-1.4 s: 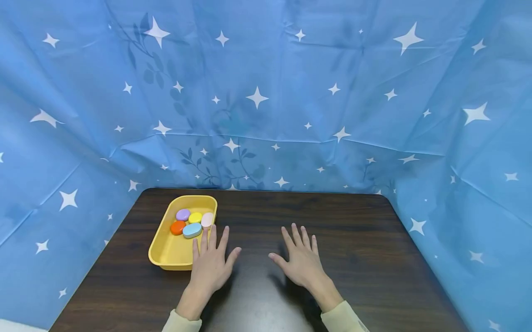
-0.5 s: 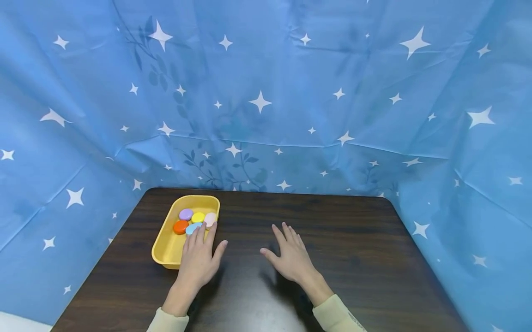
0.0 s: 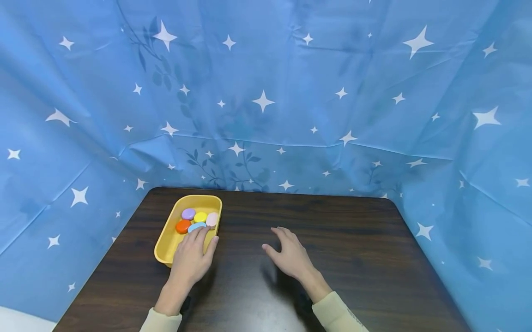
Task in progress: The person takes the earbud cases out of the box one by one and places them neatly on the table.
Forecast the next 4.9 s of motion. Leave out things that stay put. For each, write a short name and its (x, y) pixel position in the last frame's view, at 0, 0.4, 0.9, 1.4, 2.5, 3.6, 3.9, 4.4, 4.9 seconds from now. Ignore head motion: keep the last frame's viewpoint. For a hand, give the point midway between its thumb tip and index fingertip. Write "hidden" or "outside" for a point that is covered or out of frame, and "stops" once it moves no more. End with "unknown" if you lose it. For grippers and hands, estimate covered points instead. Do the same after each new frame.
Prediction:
left hand: (217, 234) (208, 234) (193, 231) (181, 230) (169, 225) (167, 228) stops
right hand: (271, 237) (268, 236) (260, 236) (252, 232) (242, 229) (220, 234) (219, 235) (215, 236) (213, 237)

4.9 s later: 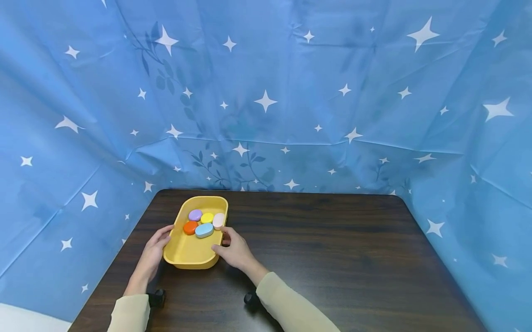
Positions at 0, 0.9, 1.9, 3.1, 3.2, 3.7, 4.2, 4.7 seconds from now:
yellow plastic box: (197, 232) (199, 233) (206, 233) (213, 234) (214, 234) (219, 233) (222, 234) (226, 235)
light blue earbud case: (205, 231) (207, 231) (213, 231) (220, 232) (221, 232) (226, 232) (228, 232) (231, 233)
left hand: (173, 231) (177, 231) (184, 232) (192, 233) (193, 233) (197, 233) (201, 233) (204, 234)
right hand: (219, 237) (224, 237) (231, 238) (240, 239) (241, 239) (245, 239) (249, 239) (253, 240)

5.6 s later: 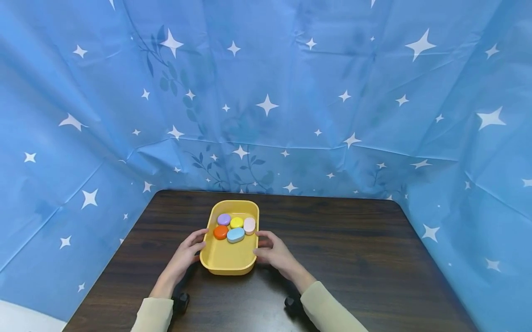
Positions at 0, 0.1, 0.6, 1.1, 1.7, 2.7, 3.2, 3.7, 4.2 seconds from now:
right hand: (258, 243) (258, 243) (260, 244) (260, 245) (260, 243) (257, 239) (249, 237) (245, 239) (242, 236)

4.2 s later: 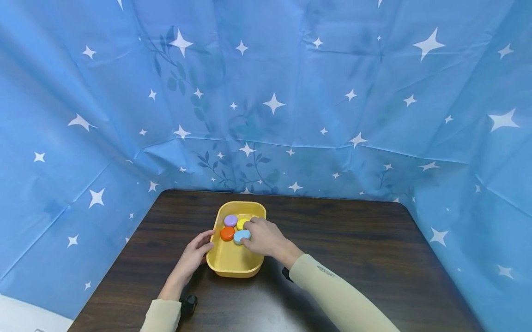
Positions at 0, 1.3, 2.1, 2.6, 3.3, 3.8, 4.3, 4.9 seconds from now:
right hand: (247, 235) (238, 232) (238, 237) (237, 240) (238, 246) (234, 242) (235, 240) (240, 237)

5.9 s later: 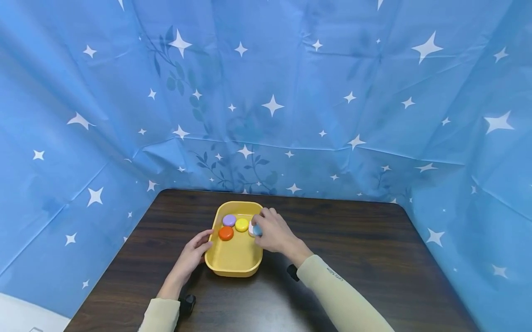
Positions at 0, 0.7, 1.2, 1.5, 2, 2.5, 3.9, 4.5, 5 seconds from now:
light blue earbud case: (258, 231) (270, 229) (276, 228) (280, 227) (284, 226) stops
right hand: (258, 234) (269, 230) (276, 230) (280, 228) (285, 227) (286, 228) (286, 226) (282, 223) (278, 223)

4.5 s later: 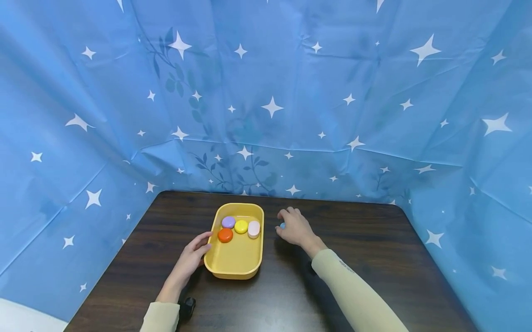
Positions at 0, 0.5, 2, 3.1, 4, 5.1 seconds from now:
right hand: (281, 224) (277, 224) (255, 221) (251, 223) (249, 226) (247, 232)

